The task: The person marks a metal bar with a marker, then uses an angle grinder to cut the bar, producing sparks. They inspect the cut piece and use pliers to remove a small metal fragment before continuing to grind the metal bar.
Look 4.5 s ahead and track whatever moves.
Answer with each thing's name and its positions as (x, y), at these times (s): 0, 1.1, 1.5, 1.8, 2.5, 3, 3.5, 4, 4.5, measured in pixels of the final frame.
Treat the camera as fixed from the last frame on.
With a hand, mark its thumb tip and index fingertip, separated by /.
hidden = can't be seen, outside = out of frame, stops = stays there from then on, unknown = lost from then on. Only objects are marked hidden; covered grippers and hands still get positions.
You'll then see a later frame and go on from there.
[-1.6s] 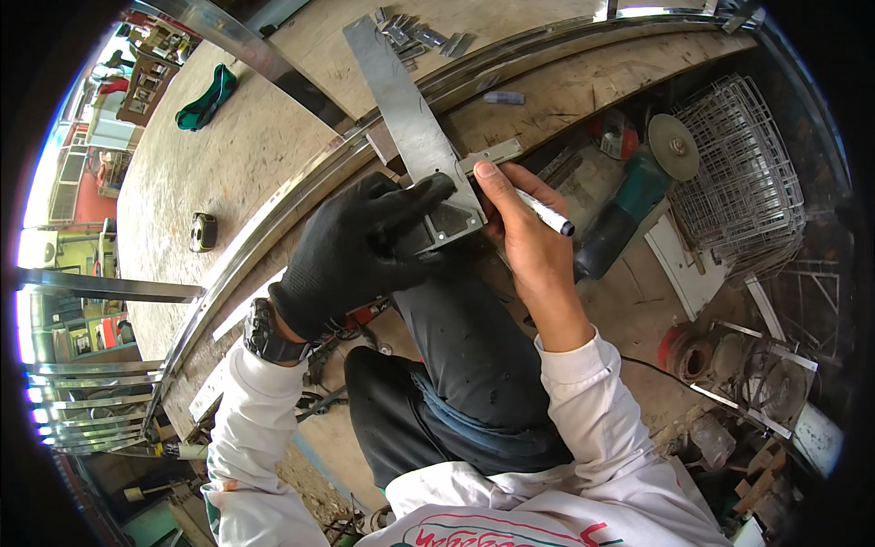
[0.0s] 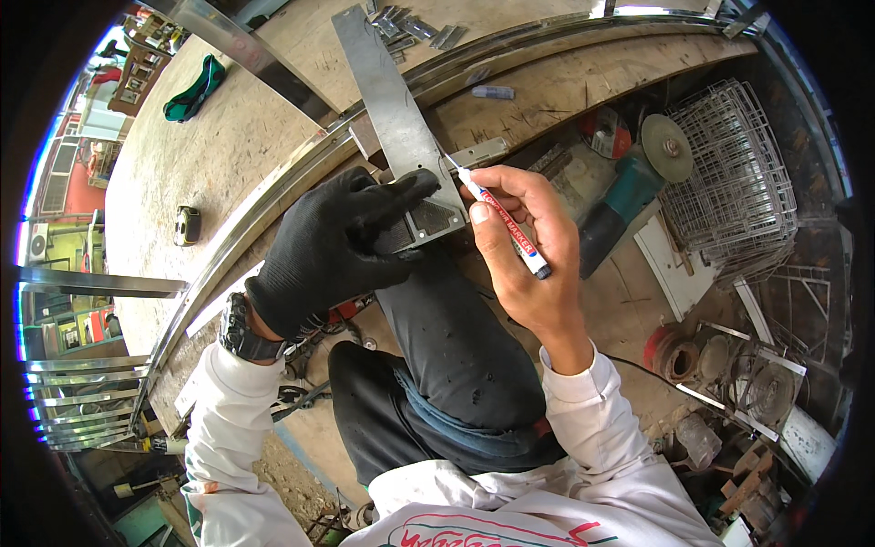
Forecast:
steel try square: (403, 130) (403, 140) (402, 134) (403, 132) (400, 130) (243, 146) (154, 281) (162, 283) (162, 284)
white permanent marker: (505, 222) (514, 244) (508, 232) (511, 208) (584, 254) (574, 292) (583, 128) (527, 99) (471, 75)
left hand: (398, 265)/(428, 179) (399, 269)/(427, 186) (403, 262)/(428, 180) (402, 264)/(429, 181) (380, 262)/(420, 178) (240, 255)/(211, 215) (186, 392)/(185, 363) (189, 392)/(190, 359) (184, 377)/(189, 344)
right hand: (475, 209)/(477, 178) (480, 229)/(485, 203) (480, 212)/(481, 192) (482, 183)/(476, 172) (572, 233)/(559, 224) (570, 285)/(565, 261) (578, 111)/(567, 111) (515, 90)/(510, 91) (459, 75)/(478, 81)

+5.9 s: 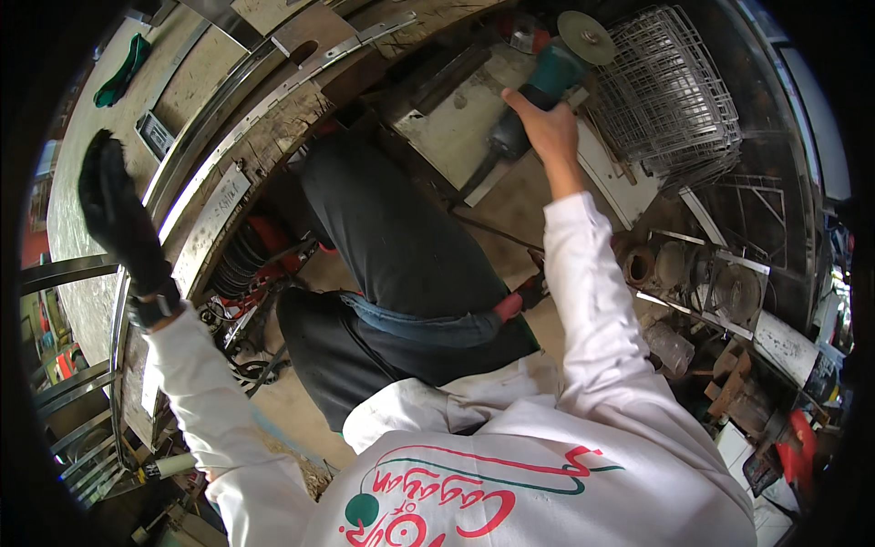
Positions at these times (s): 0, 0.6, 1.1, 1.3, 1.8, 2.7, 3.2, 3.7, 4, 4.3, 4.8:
teal angle grinder: (550, 82) (731, 63) (756, 196) (738, 207) (732, 260) (655, 262) (657, 271) (686, 260) (665, 220) (627, 189) (638, 188)
welding torch with denim-wrapped cable: (503, 312) (503, 312) (509, 290) (475, 303) (398, 331) (256, 379) (314, 360) (350, 340) stops
left hand: (120, 155)/(111, 134) (508, 258)/(511, 205) (377, 326)/(368, 303) (317, 335)/(310, 310) (466, 275)/(465, 239) (269, 440)/(253, 410) (330, 432)/(310, 407) (605, 414)/(591, 312) (624, 402)/(636, 331) (617, 332)/(614, 296) (624, 314)/(623, 286)
right hand: (515, 95)/(536, 110) (693, 89)/(705, 42) (715, 219)/(755, 175) (700, 251)/(739, 204) (665, 271)/(695, 223) (628, 302)/(645, 226) (631, 314)/(651, 229) (667, 344)/(674, 216) (767, 230)/(643, 150) (705, 173)/(606, 148) (669, 157)/(616, 162)

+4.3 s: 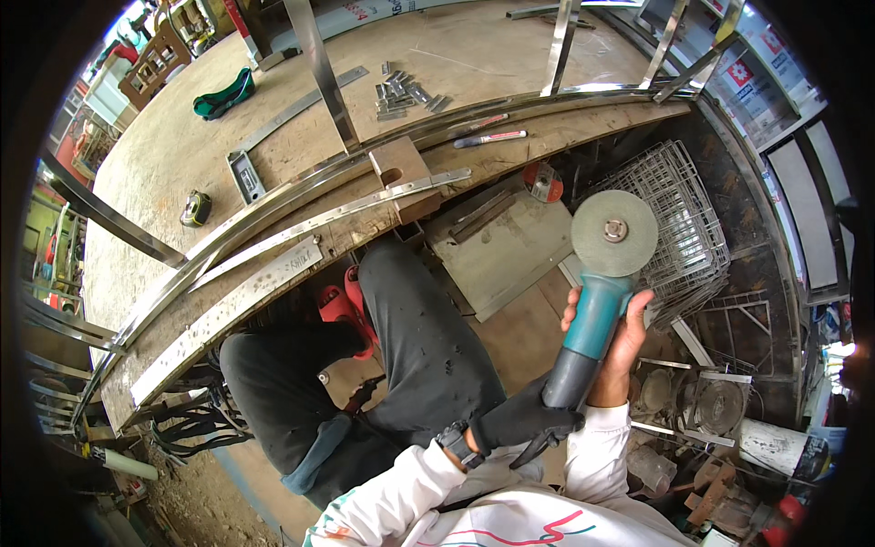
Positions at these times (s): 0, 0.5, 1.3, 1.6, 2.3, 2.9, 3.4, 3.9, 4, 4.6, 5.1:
teal angle grinder: (597, 312) (606, 311) (566, 267) (536, 231) (526, 230) (529, 242) (537, 242) (558, 257) (561, 261) (558, 268) (539, 254)
long narrow flat metal bar: (328, 216) (328, 216) (379, 194) (399, 189) (404, 186) (405, 184) (372, 199) (289, 264) (290, 259) (342, 235) (334, 220)
left hand: (580, 421)/(582, 395) (588, 408)/(590, 389) (388, 200)/(383, 192) (392, 196)/(390, 197) (387, 201)/(395, 197) (388, 191)/(388, 203) (347, 203)/(334, 186) (227, 326)/(186, 339) (231, 314)/(186, 330) (220, 311)/(185, 324) (278, 242)/(249, 220)
right hand: (657, 294)/(584, 280) (631, 285)/(593, 292) (547, 267)/(558, 244) (505, 238)/(530, 183) (497, 239)/(524, 181) (501, 246)/(529, 190) (519, 244)/(535, 210) (545, 238)/(556, 219) (546, 241)/(559, 221) (543, 260)/(561, 232) (523, 252)/(539, 214)

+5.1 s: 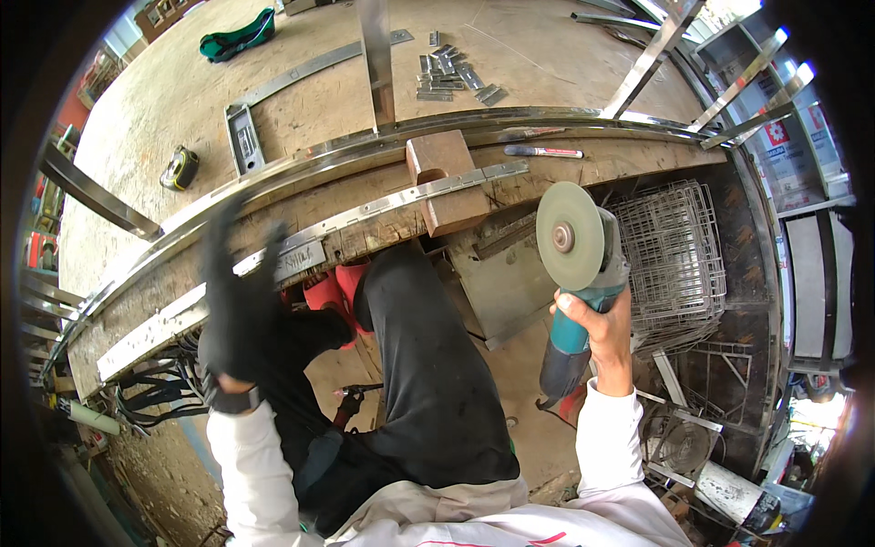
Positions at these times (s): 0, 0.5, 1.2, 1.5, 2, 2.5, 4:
teal angle grinder: (577, 301) (569, 280) (562, 276) (561, 277) (556, 278) (556, 278) (561, 266)
long narrow flat metal bar: (349, 216) (447, 182) stops
left hand: (275, 233)/(241, 201) (429, 196)/(421, 196) (430, 199)/(421, 206) (403, 203)/(411, 191) (398, 203)/(417, 189) (395, 206)/(415, 190) (419, 190)/(414, 199)
right hand: (565, 299)/(583, 254) (543, 284)/(574, 215) (533, 281)/(566, 213) (532, 281)/(564, 216) (529, 282)/(559, 215) (527, 282)/(559, 216) (530, 272)/(551, 219)

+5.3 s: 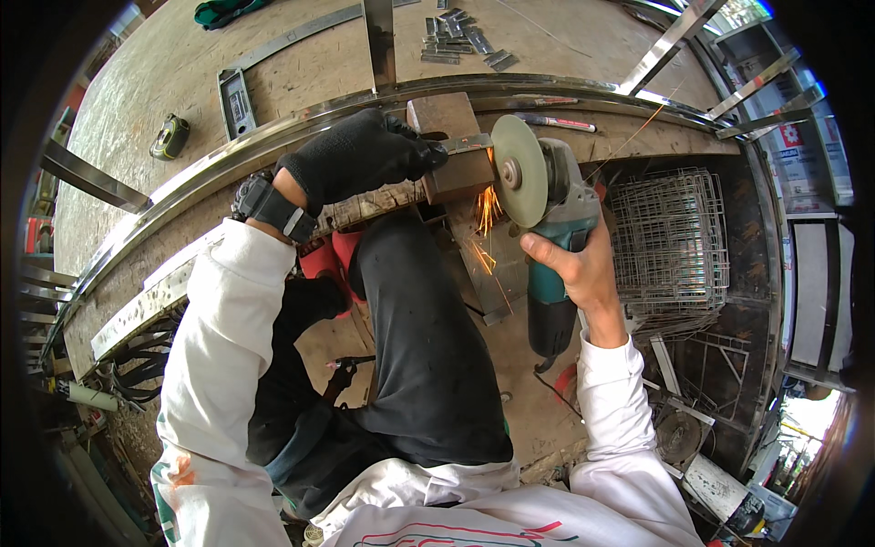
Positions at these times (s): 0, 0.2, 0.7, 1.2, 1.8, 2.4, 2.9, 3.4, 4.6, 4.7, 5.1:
teal angle grinder: (555, 242) (557, 232) (553, 242) (555, 230) (555, 266) (568, 275) (560, 260) (561, 255) (574, 250) (577, 254) (582, 267)
long narrow flat metal bar: (448, 145) (449, 144) (449, 144) (446, 144) (437, 150) (438, 163) (452, 164) (458, 164) (452, 162) (453, 162) (444, 159)
left hand: (399, 171)/(419, 159) (399, 170)/(426, 158) (397, 172)/(425, 157) (412, 169)/(429, 155) (426, 164)/(416, 168) (425, 176)/(410, 184) (443, 172)/(408, 186) (449, 169)/(411, 178) (438, 171)/(407, 177) (440, 171)/(409, 178) (429, 176)/(419, 175)
right hand: (527, 241)/(552, 186) (528, 237)/(550, 183) (522, 243)/(551, 188) (521, 230)/(549, 175) (523, 271)/(559, 206) (539, 278)/(575, 221) (528, 262)/(565, 200) (529, 261)/(560, 203) (566, 264)/(608, 190) (567, 269)/(610, 196) (551, 271)/(604, 209)

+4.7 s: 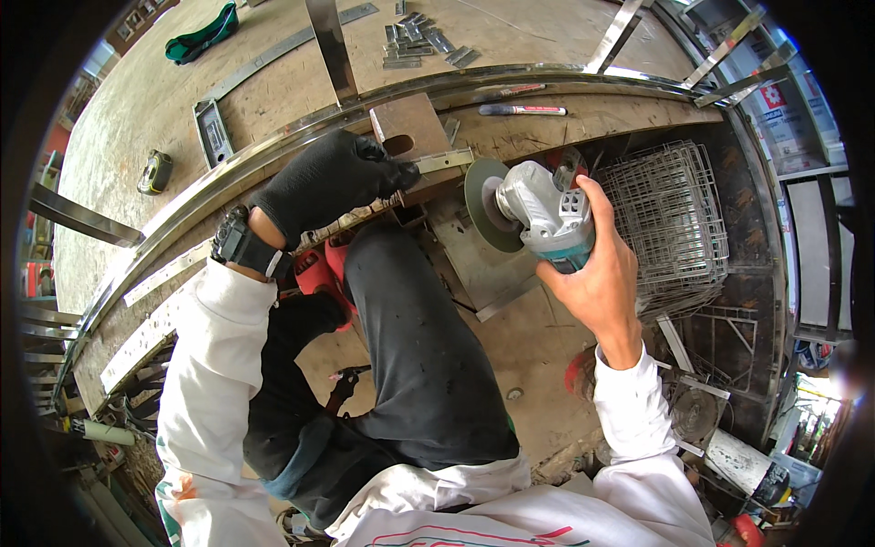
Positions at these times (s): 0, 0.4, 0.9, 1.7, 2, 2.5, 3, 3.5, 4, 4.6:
teal angle grinder: (558, 239) (565, 252) (528, 252) (538, 245) (538, 244) (534, 255) (538, 269) stops
long narrow flat metal bar: (422, 164) (413, 162) (413, 160) (414, 162) (412, 163) (404, 172) (405, 176) (403, 177) (408, 176) (412, 174)
left hand: (410, 174)/(383, 186) (399, 181)/(391, 181) (388, 182)/(395, 173) (383, 180)/(386, 175) (392, 181)/(388, 174) (393, 188)/(384, 174) (397, 194)/(385, 176) (397, 191)/(386, 179) (399, 188)/(391, 179) (405, 188)/(394, 177)
right hand: (551, 256)/(584, 176) (534, 260)/(582, 190) (493, 254)/(543, 194) (517, 254)/(578, 195) (513, 253)/(581, 190) (505, 260)/(568, 199) (501, 274)/(553, 212) (500, 274)/(551, 210) (497, 276)/(545, 212) (497, 276)/(542, 214)

